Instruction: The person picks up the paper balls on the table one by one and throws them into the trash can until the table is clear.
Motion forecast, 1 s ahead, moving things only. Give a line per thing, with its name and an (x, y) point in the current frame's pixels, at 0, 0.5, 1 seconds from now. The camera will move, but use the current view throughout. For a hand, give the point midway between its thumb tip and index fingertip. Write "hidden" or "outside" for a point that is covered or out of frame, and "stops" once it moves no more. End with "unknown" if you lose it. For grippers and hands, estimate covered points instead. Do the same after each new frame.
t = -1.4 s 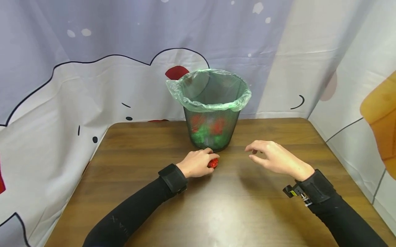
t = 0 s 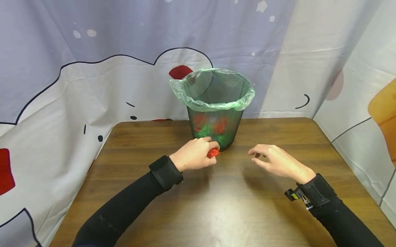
red crumpled paper ball: (213, 153) (215, 136) (215, 109)
left hand: (213, 154) (215, 137) (215, 109)

